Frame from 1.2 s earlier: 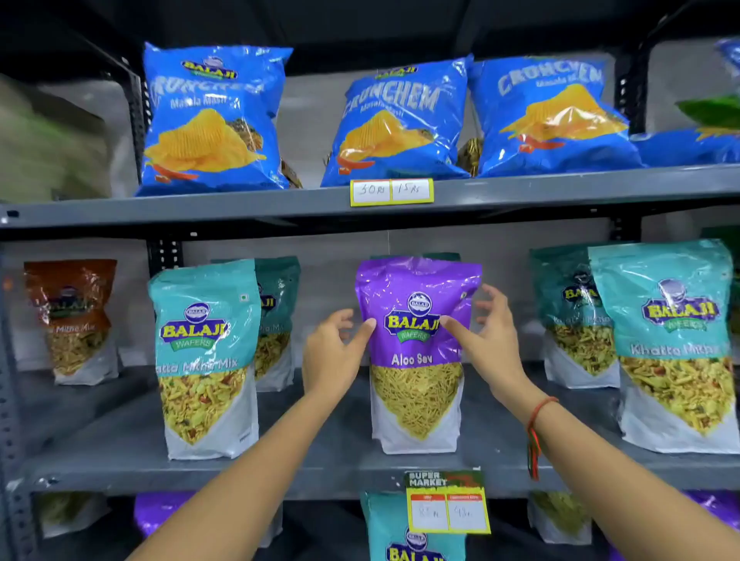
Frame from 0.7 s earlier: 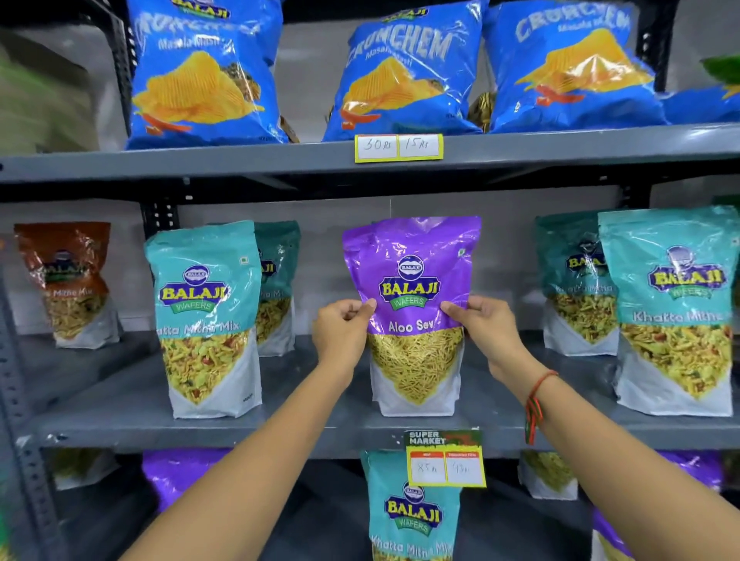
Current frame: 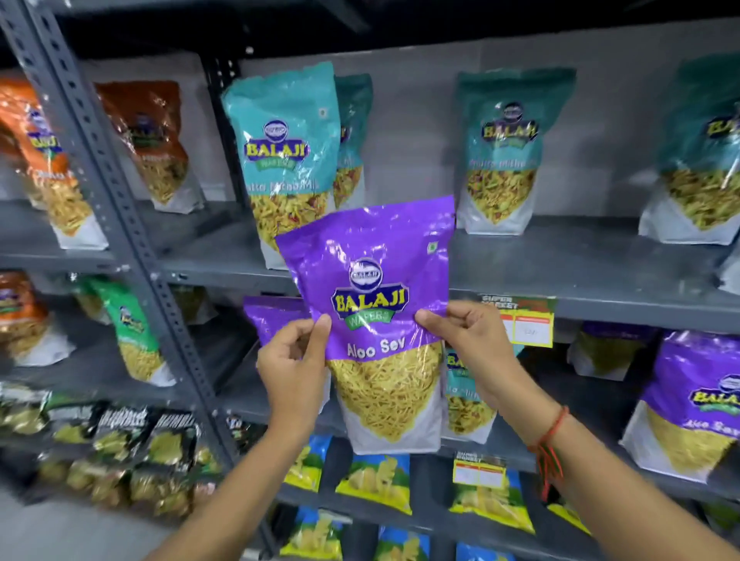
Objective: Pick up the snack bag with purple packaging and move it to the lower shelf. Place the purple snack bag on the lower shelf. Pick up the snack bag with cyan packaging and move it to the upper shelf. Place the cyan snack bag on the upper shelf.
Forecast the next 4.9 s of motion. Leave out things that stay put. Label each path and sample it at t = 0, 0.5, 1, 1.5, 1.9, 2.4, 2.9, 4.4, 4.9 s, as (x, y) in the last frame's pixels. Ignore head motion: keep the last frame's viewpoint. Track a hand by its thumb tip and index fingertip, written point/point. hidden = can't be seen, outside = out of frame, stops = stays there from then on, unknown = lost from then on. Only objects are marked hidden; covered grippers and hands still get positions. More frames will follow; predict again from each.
purple Aloo Sev snack bag: (377, 330) (369, 370) (369, 359) (381, 356) stops
cyan Khatta Mitha snack bag: (472, 387) (472, 387) (472, 387) (472, 387) (470, 377) (476, 424) (516, 202) (506, 183) (521, 181)
left hand: (323, 321)/(329, 331) (334, 369)/(334, 374) (339, 369)/(334, 366) (429, 376)/(422, 367) (435, 369)/(431, 374) (431, 411)/(430, 414) (444, 190)/(445, 197) (487, 269)/(469, 237) (501, 265)/(468, 224)
right hand: (418, 317)/(413, 310) (389, 372)/(387, 373) (391, 367)/(389, 366) (501, 389)/(511, 378) (497, 382)/(495, 393) (511, 424)/(531, 458) (576, 195)/(573, 221) (516, 276)/(521, 240) (527, 261)/(564, 211)

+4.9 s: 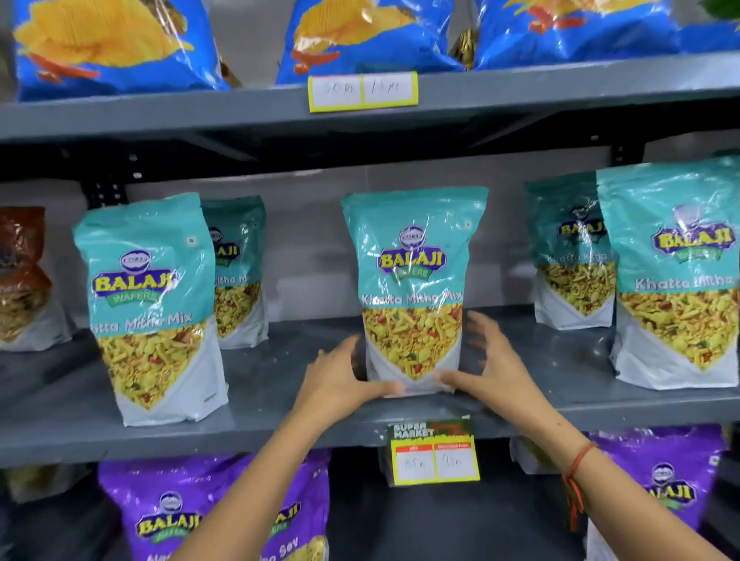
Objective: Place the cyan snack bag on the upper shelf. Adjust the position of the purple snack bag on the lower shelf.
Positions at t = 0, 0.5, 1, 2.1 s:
purple Aloo Sev snack bag: (295, 526) (295, 526) (279, 535) (411, 523)
left hand: (406, 388)/(370, 339) (246, 510)/(238, 500) outside outside/(380, 541)
right hand: (434, 379)/(460, 318) (327, 554)/(331, 540) outside outside/(438, 542)

